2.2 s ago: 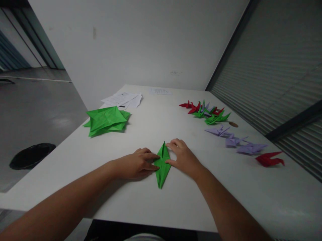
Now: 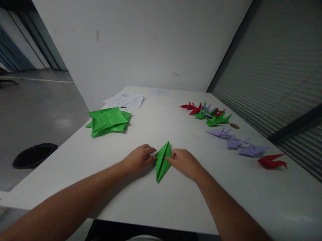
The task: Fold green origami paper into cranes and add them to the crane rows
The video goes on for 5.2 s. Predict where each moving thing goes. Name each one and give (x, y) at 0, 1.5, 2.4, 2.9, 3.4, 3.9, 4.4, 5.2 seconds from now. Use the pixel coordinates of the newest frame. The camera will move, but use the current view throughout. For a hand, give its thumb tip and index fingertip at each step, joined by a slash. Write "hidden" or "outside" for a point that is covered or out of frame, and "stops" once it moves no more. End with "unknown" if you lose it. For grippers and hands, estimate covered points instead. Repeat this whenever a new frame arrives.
partly folded green paper crane: (163, 160) (155, 154) (156, 153) (162, 159) (160, 150) (158, 153) (157, 155) (155, 157)
left hand: (155, 157)/(158, 153) (155, 149)/(148, 145) (155, 149)/(155, 147) (158, 158)/(152, 155) (157, 150)/(150, 151) (159, 155)/(153, 147) (159, 155)/(151, 145) (159, 156)/(151, 146)
right hand: (168, 158)/(173, 161) (162, 152)/(163, 156) (159, 157)/(157, 154) (161, 157)/(157, 148) (162, 153)/(165, 153) (160, 155)/(164, 156) (160, 152)/(165, 150) (159, 155)/(165, 152)

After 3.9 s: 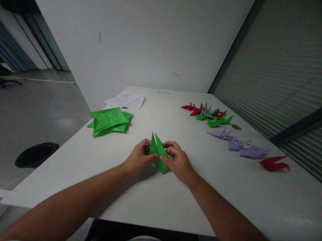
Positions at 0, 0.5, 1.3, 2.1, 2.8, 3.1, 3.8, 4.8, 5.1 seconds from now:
partly folded green paper crane: (159, 154) (158, 156) (156, 157) (155, 157) (157, 159) (158, 159) (158, 159) (159, 159) (157, 165)
left hand: (160, 155)/(154, 148) (160, 155)/(152, 146) (160, 157)/(152, 146) (159, 156)/(151, 146) (161, 158)/(154, 148) (161, 160)/(155, 149) (161, 166)/(157, 150) (161, 162)/(157, 145) (162, 161)/(157, 147)
right hand: (160, 156)/(164, 157) (161, 153)/(166, 151) (160, 155)/(166, 153) (163, 156)/(166, 154) (158, 157)/(165, 154) (158, 157)/(162, 155) (160, 153)/(164, 156) (160, 153)/(163, 156) (157, 159)/(160, 160)

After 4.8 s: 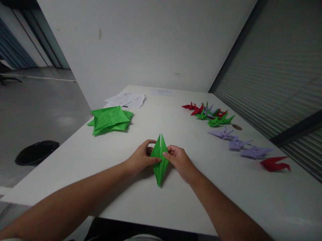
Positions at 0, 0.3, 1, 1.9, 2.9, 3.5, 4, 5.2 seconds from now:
partly folded green paper crane: (160, 159) (159, 164) (157, 157) (157, 177) (158, 153) (158, 154) (158, 154) (160, 161)
left hand: (163, 161)/(158, 144) (163, 161)/(158, 146) (157, 151)/(149, 137) (159, 172)/(159, 164) (159, 153)/(153, 147) (159, 156)/(155, 150) (157, 156)/(155, 151) (162, 164)/(158, 153)
right hand: (162, 153)/(165, 156) (158, 158)/(162, 159) (160, 159)/(165, 152) (163, 170)/(160, 165) (166, 151)/(164, 153) (163, 154)/(163, 158) (162, 154)/(162, 158) (159, 158)/(160, 160)

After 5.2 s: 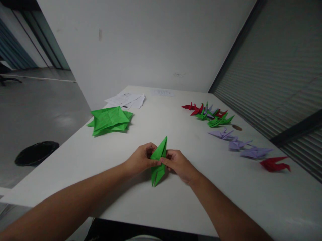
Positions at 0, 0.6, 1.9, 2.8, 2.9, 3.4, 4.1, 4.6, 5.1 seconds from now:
left hand: (162, 165)/(158, 154) (162, 170)/(160, 155) (145, 160)/(159, 154) (151, 167)/(166, 168) (150, 168)/(164, 169) (152, 173)/(158, 174) (152, 176)/(159, 178) (152, 188)/(160, 184) (156, 182)/(156, 180)
right hand: (158, 158)/(160, 161) (162, 154)/(164, 153) (158, 171)/(160, 177) (170, 167)/(166, 171) (169, 167)/(165, 170) (165, 164)/(160, 159) (165, 161)/(166, 160) (166, 159)/(167, 160) (166, 159)/(166, 163)

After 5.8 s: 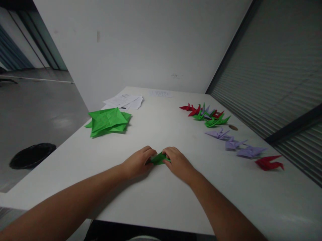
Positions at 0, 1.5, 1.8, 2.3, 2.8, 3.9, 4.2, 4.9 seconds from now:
left hand: (150, 163)/(157, 157) (150, 167)/(152, 171) (153, 172)/(156, 175) (155, 169)/(156, 171) (156, 167)/(160, 163) (155, 165)/(160, 164) (156, 157)/(153, 147) (157, 154)/(147, 148)
right hand: (164, 159)/(161, 156) (168, 162)/(163, 164) (168, 160)/(162, 162) (165, 160)/(163, 162) (164, 160)/(163, 156) (160, 159)/(164, 153) (161, 154)/(167, 149) (159, 155)/(163, 152)

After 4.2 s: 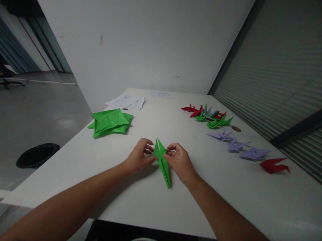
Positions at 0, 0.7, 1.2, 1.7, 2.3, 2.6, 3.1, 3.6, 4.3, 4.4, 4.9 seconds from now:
left hand: (157, 158)/(155, 148) (158, 155)/(149, 149) (157, 157)/(157, 154) (156, 161)/(157, 155) (156, 161)/(157, 155) (156, 161)/(157, 157) (157, 157)/(148, 155) (157, 156)/(149, 153) (157, 156)/(155, 156) (157, 157)/(157, 156) (157, 156)/(153, 155)
right hand: (162, 155)/(168, 150) (160, 155)/(165, 153) (162, 158)/(158, 157) (162, 160)/(159, 155) (162, 161)/(160, 155) (162, 159)/(160, 157) (160, 158)/(166, 151) (160, 157)/(166, 150) (160, 157)/(167, 156) stops

